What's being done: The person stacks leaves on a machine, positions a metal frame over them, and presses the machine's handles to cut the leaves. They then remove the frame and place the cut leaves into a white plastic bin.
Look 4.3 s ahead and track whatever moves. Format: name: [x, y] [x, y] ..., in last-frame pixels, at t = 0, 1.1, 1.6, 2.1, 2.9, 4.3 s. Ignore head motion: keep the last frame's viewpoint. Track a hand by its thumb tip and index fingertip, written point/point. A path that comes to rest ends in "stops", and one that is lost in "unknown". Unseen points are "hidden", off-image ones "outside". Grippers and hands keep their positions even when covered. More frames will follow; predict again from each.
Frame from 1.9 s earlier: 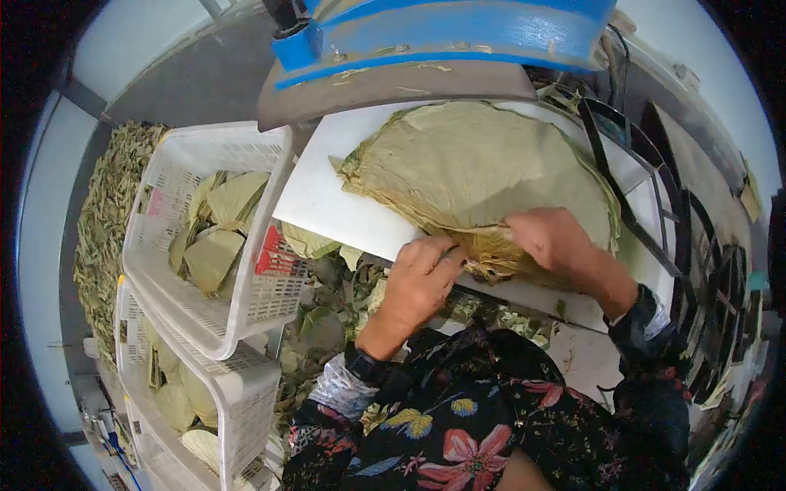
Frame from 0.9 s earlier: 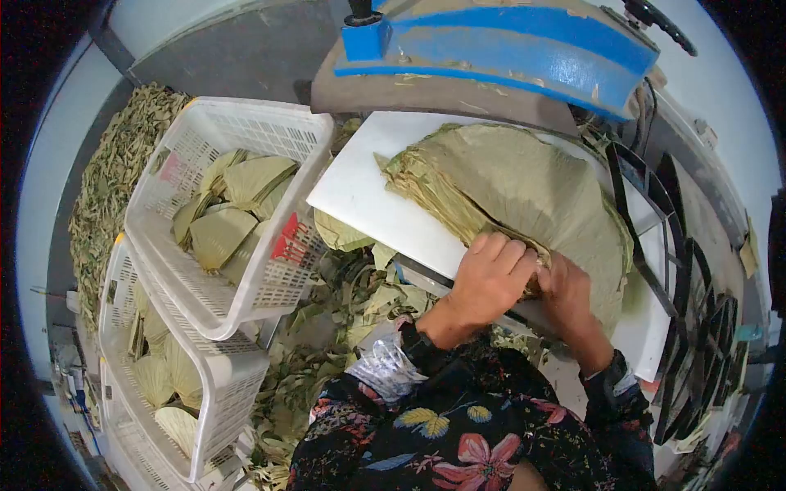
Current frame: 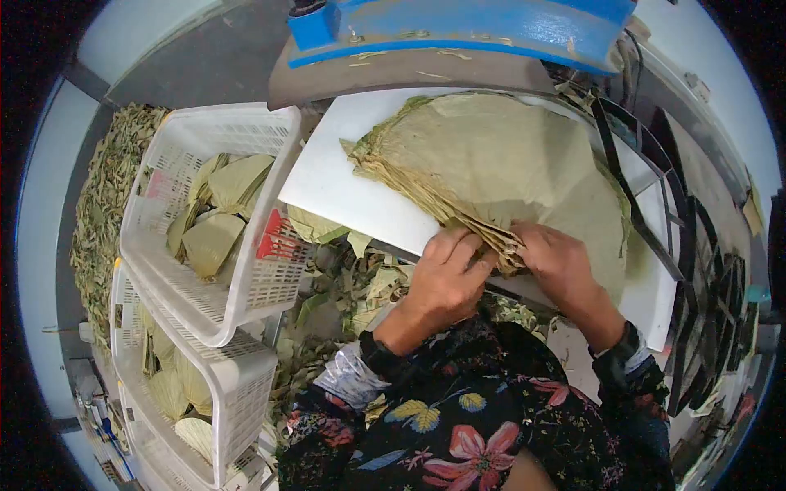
stack of dried lotus leaves: [497, 174] [491, 171] [488, 175] [493, 175] [486, 169] [517, 170]
left hand: [478, 275]/[493, 251] [486, 276]/[500, 253] [481, 283]/[496, 259] [452, 287]/[467, 266] [474, 284]/[482, 260] [502, 277]/[501, 232]
right hand: [525, 248]/[522, 227] [529, 260]/[526, 230] [531, 257]/[519, 234] [524, 262]/[524, 230] [522, 248]/[518, 214] [659, 213]/[668, 205]

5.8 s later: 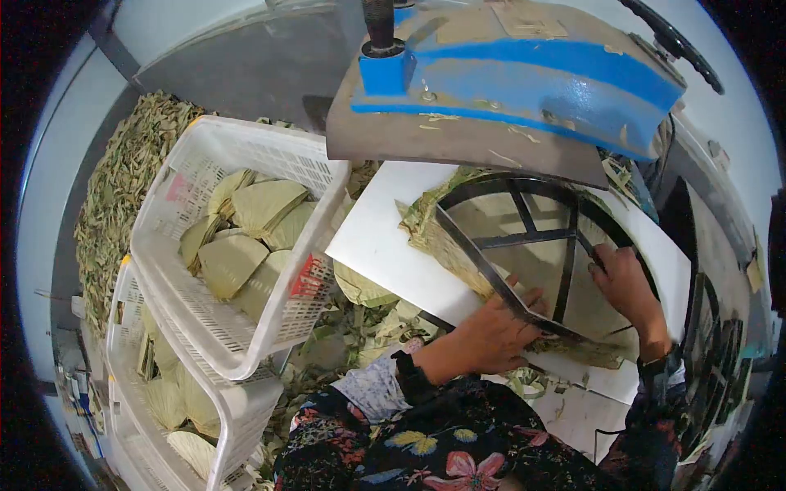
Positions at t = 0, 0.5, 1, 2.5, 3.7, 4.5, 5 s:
stack of dried lotus leaves: [531, 261] [524, 265] [509, 269] [480, 269] [480, 257] [513, 268] [517, 292]
black fan-shaped metal cutting frame: [547, 245] [549, 243] [558, 251] [592, 255] [587, 258] [545, 249] [550, 251]
left hand: [521, 362]/[544, 322] [519, 362]/[542, 324] [525, 358]/[538, 330] [523, 348]/[537, 340] [522, 347]/[541, 340] [532, 357]/[546, 341] [411, 49]/[348, 9]
right hand: [597, 272]/[600, 254] [599, 263]/[600, 247] [595, 270]/[597, 253] [592, 273]/[594, 267] [588, 278]/[590, 274] [589, 270]/[590, 260] [592, 272]/[592, 259]

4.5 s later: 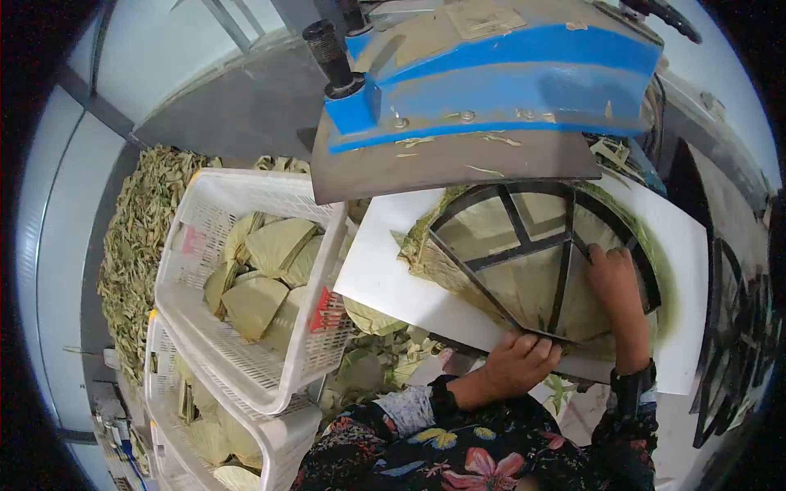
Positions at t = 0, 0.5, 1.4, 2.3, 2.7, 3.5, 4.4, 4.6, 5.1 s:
stack of dried lotus leaves: [528, 268] [536, 290] [536, 290] hidden hidden hidden [531, 259] [539, 258] [549, 249]
black fan-shaped metal cutting frame: [547, 252] [553, 251] [681, 311] hidden hidden hidden [563, 247] [563, 247] [571, 247]
blue press swing arm with handles: [485, 88] [485, 88] [513, 142] [582, 172] [594, 196] [603, 186] [550, 81] stops
left hand: [544, 365]/[555, 348] [358, 89]/[289, 65] [475, 191]/[457, 153] [419, 89]/[432, 80] [486, 159]/[478, 131] [414, 110]/[427, 99] [537, 342]/[571, 325] [543, 346]/[577, 336] [547, 336]/[575, 327]
right hand: [596, 264]/[596, 253] [599, 266]/[597, 253] [632, 281]/[650, 251] [735, 332]/[715, 344] [724, 338]/[710, 348] [705, 335]/[688, 313] [639, 254]/[658, 253] [641, 250]/[655, 252] [658, 242]/[663, 249]

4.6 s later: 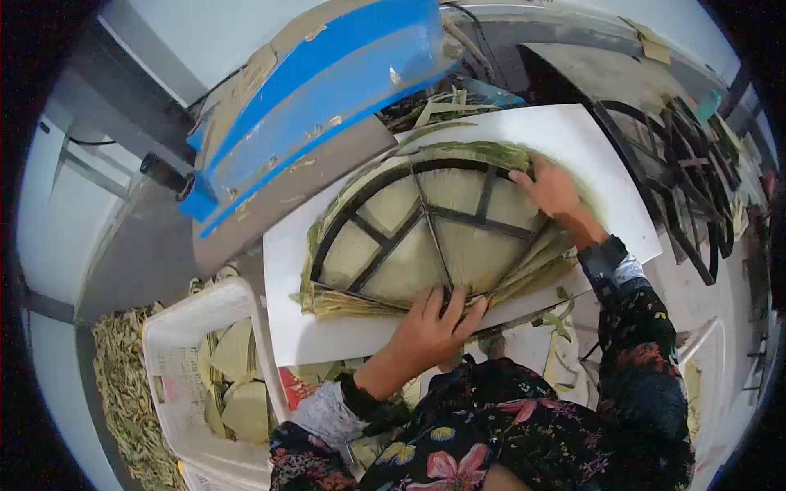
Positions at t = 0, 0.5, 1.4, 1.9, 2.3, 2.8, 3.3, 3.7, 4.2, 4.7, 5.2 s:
stack of dried lotus leaves: [436, 239] [438, 230] [427, 210] stops
black fan-shaped metal cutting frame: [427, 227] [432, 223] [427, 206] [423, 199] stops
blue press swing arm with handles: [313, 104] [313, 104] [313, 104] [306, 95] [308, 103] [335, 156] [402, 156] [413, 155] [414, 164] [390, 164] [322, 146]
left hand: [458, 324]/[479, 299] [457, 313]/[472, 293] [459, 300]/[478, 277] [146, 155]/[134, 160] [155, 173]/[157, 177] [173, 303]/[168, 273] [147, 251]/[165, 236] [169, 262]/[184, 248] [211, 282]/[221, 265] [177, 265]/[189, 252] [198, 254]/[179, 236]
right hand: [514, 174]/[535, 164] [522, 157]/[534, 159] [532, 163]/[542, 139] [458, 347]/[459, 305] [461, 346]/[461, 306] [408, 390]/[402, 318] [505, 300]/[475, 339] [535, 284]/[513, 317] [568, 274]/[545, 300] [535, 284]/[488, 285] [517, 155]/[543, 116]

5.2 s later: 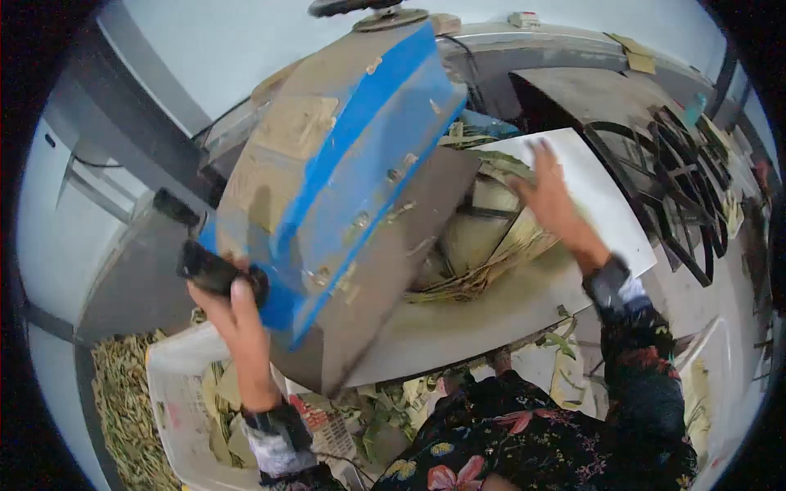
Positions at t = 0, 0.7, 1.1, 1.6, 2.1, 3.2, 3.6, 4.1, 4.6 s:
stack of dried lotus leaves: [481, 233] [481, 233] [481, 233] [481, 233] [481, 233] [481, 233] [443, 283] [435, 281] [405, 277]
black fan-shaped metal cutting frame: [476, 218] [476, 218] [476, 218] [426, 223] [423, 217] [442, 266] [512, 180] [545, 172] [560, 170]
blue press swing arm with handles: [332, 178] [310, 128] stops
bunch of leaf trimmings: hidden [504, 242] [360, 423] hidden hidden hidden hidden hidden hidden
left hand: [223, 269]/[202, 253] [434, 295]/[447, 267] [402, 435]/[397, 422] [377, 372]/[354, 350] [349, 355]/[349, 352] [425, 303]/[443, 282] [521, 331]/[515, 304] [512, 304]/[506, 285] [419, 351]/[394, 336]
right hand: [509, 180]/[531, 142] [518, 173]/[519, 173] [453, 464]/[447, 461] [459, 233]/[450, 203] [456, 234]/[447, 199] [475, 264]/[476, 248] [558, 182]/[562, 170] [567, 173]/[574, 167] [543, 170]/[542, 144]

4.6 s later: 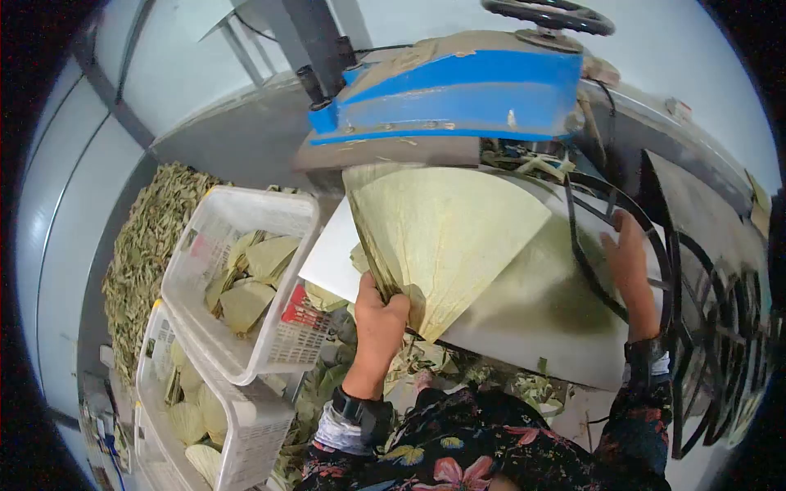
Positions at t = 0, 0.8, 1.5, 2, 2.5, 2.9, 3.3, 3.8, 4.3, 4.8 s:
stack of dried lotus leaves: [440, 243] [410, 312] [263, 371] [219, 370] [197, 412] outside [184, 471] hidden hidden hidden
left hand: [404, 295]/[396, 272] [388, 352]/[383, 336] [237, 436]/[227, 418] [210, 428]/[203, 422] [192, 458]/[189, 450] outside [190, 487]/[195, 489] [174, 481]/[169, 476] outside outside
right hand: [606, 236]/[619, 213] [418, 279]/[424, 256] [264, 407]/[258, 378] [213, 403]/[214, 390] [193, 430]/[198, 422] [210, 474]/[208, 465] [220, 474]/[213, 462] outside/[224, 484] outside outside

